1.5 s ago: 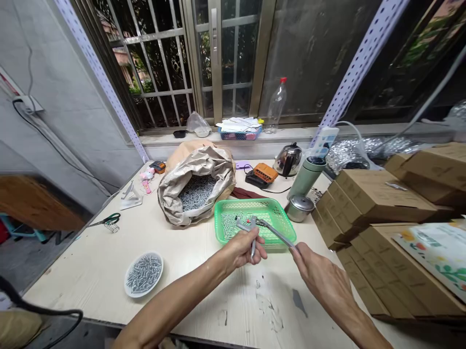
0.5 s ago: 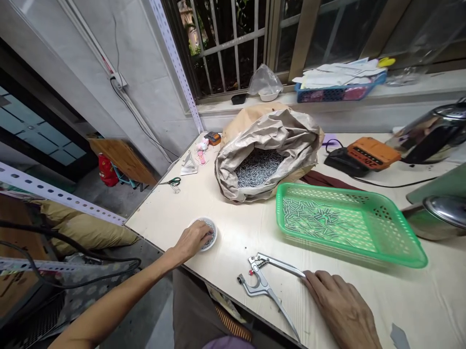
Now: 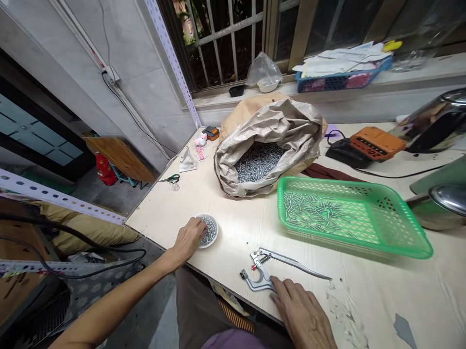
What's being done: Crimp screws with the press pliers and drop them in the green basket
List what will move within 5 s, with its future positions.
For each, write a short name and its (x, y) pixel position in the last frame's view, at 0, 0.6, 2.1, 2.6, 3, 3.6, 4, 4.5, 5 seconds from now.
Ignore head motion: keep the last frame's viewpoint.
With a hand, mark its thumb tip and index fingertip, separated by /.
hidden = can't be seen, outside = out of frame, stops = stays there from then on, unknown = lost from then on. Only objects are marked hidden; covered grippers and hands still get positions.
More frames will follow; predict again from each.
silver press pliers: (265, 274) (264, 272) (270, 256) (270, 256) (270, 256) (271, 277) stops
small silver screw: hidden hidden (219, 237) (211, 233) (207, 236) (251, 273) stops
left hand: (205, 228)/(206, 231) (207, 229)/(212, 219) (219, 231)/(219, 235) (210, 232)/(209, 235) (209, 239)/(211, 237) (252, 272)/(248, 275) (250, 274)/(247, 277) stops
right hand: (278, 290)/(271, 280) (282, 292)/(271, 278) (224, 238)/(214, 232) (214, 233)/(211, 236) (222, 233)/(217, 231) (294, 297)/(286, 294) (297, 297)/(287, 297) (294, 297)/(287, 299) (278, 292)/(287, 249)

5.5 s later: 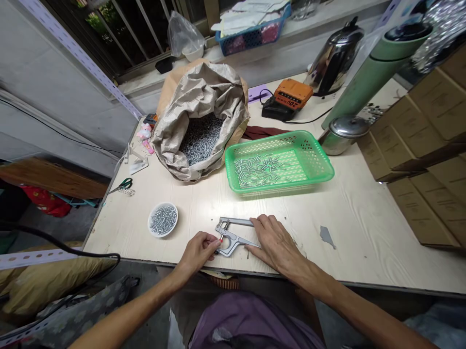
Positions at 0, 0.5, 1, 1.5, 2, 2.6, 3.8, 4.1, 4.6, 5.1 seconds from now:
silver press pliers: (234, 238) (253, 199) (282, 166) (297, 160) (248, 226) (228, 244) (232, 243) (230, 244) stops
left hand: (221, 243)/(217, 243) (291, 210)/(274, 192) (314, 172)/(305, 174) (294, 206)/(298, 215) (172, 208)/(174, 210) (176, 211)/(178, 213) (207, 242)/(211, 245) (217, 244)/(215, 248) (216, 246)/(217, 251) (215, 248)/(211, 254)
right hand: (252, 242)/(251, 222) (258, 231)/(253, 207) (292, 186)/(293, 179) (341, 160)/(338, 169) (285, 227)/(274, 215) (249, 231)/(244, 224) (250, 247)/(246, 254) (246, 249)/(244, 256) stops

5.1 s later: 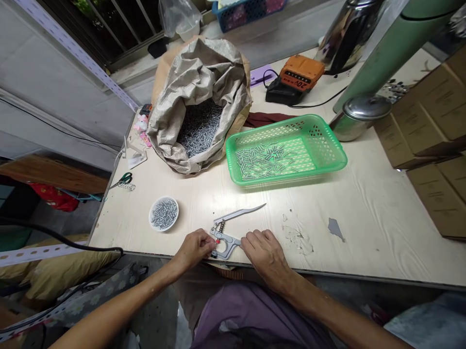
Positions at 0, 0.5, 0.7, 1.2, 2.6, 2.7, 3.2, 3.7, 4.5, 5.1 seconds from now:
silver press pliers: (230, 239) (230, 241) (229, 241) (230, 241) (232, 240) (232, 239) (231, 242) (232, 242) (220, 237) (284, 151)
left hand: (217, 242)/(213, 248) (215, 245)/(212, 253) (215, 245)/(212, 253) (215, 250)/(218, 254) (217, 248)/(216, 257) (218, 248)/(216, 257) (220, 246)/(217, 256) (219, 247)/(217, 255) (245, 262)/(238, 213) (332, 139)/(317, 150)
right hand: (246, 241)/(246, 249) (248, 241)/(245, 249) (249, 241)/(246, 249) (242, 214)/(235, 213) (247, 209)/(242, 208) (248, 209)/(243, 209) (256, 215)/(247, 215) (240, 242)/(245, 214) (239, 245)/(238, 215) (309, 164)/(305, 174)

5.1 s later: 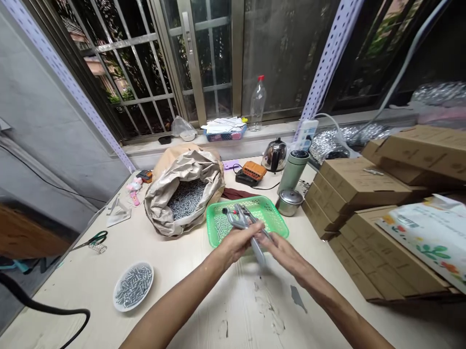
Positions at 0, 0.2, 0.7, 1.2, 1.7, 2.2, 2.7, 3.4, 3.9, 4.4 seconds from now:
silver press pliers: (242, 221) (251, 221) (231, 257) (205, 302) (202, 309) (199, 312) (199, 319) (199, 323) stops
small silver screw: hidden hidden hidden hidden (149, 278) (183, 316) (183, 326) (182, 330) stops
left hand: (264, 218)/(261, 222) (266, 241)/(266, 250) (137, 270)/(142, 270) (146, 271)/(147, 269) (150, 282)/(152, 282) (184, 312)/(184, 319) (184, 324)/(181, 329) (183, 327)/(178, 336) stops
right hand: (257, 232)/(258, 239) (281, 226)/(284, 237) unknown

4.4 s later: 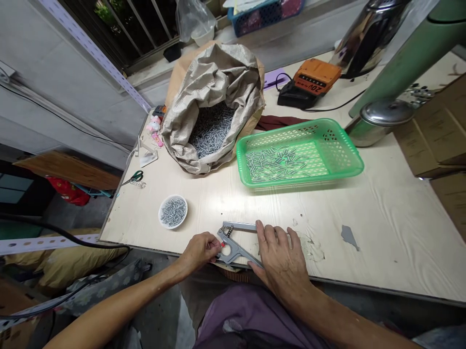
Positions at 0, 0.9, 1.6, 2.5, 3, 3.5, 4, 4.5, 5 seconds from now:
silver press pliers: (235, 248) (235, 248) (236, 244) (303, 151) (330, 152) (275, 199) (237, 231) (238, 233) (229, 220)
left hand: (221, 247)/(218, 250) (223, 248)/(219, 249) (223, 248)/(218, 241) (343, 158)/(329, 158) (335, 222)/(322, 224) (173, 205)/(178, 205) (180, 203)/(181, 206) (172, 204)/(177, 204) (175, 209)/(176, 209)
right hand: (254, 255)/(256, 221) (250, 258)/(256, 222) (257, 249)/(256, 227) (317, 172)/(307, 177) (397, 155)/(394, 167) unknown

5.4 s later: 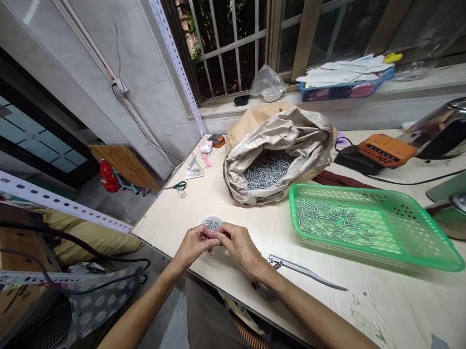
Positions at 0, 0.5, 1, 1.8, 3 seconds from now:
silver press pliers: (278, 267) (278, 267) (282, 289) (284, 290) (316, 276)
small silver screw: (216, 235) (211, 238) (260, 280) (256, 288) hidden
left hand: (221, 240)/(213, 239) (214, 242)/(212, 238) (260, 276)/(258, 281) (259, 290)/(252, 290) (303, 323)/(293, 270)
right hand: (216, 233)/(218, 242) (241, 244)/(236, 241) (294, 305)/(292, 312) (298, 303)/(292, 312) (317, 299)/(320, 264)

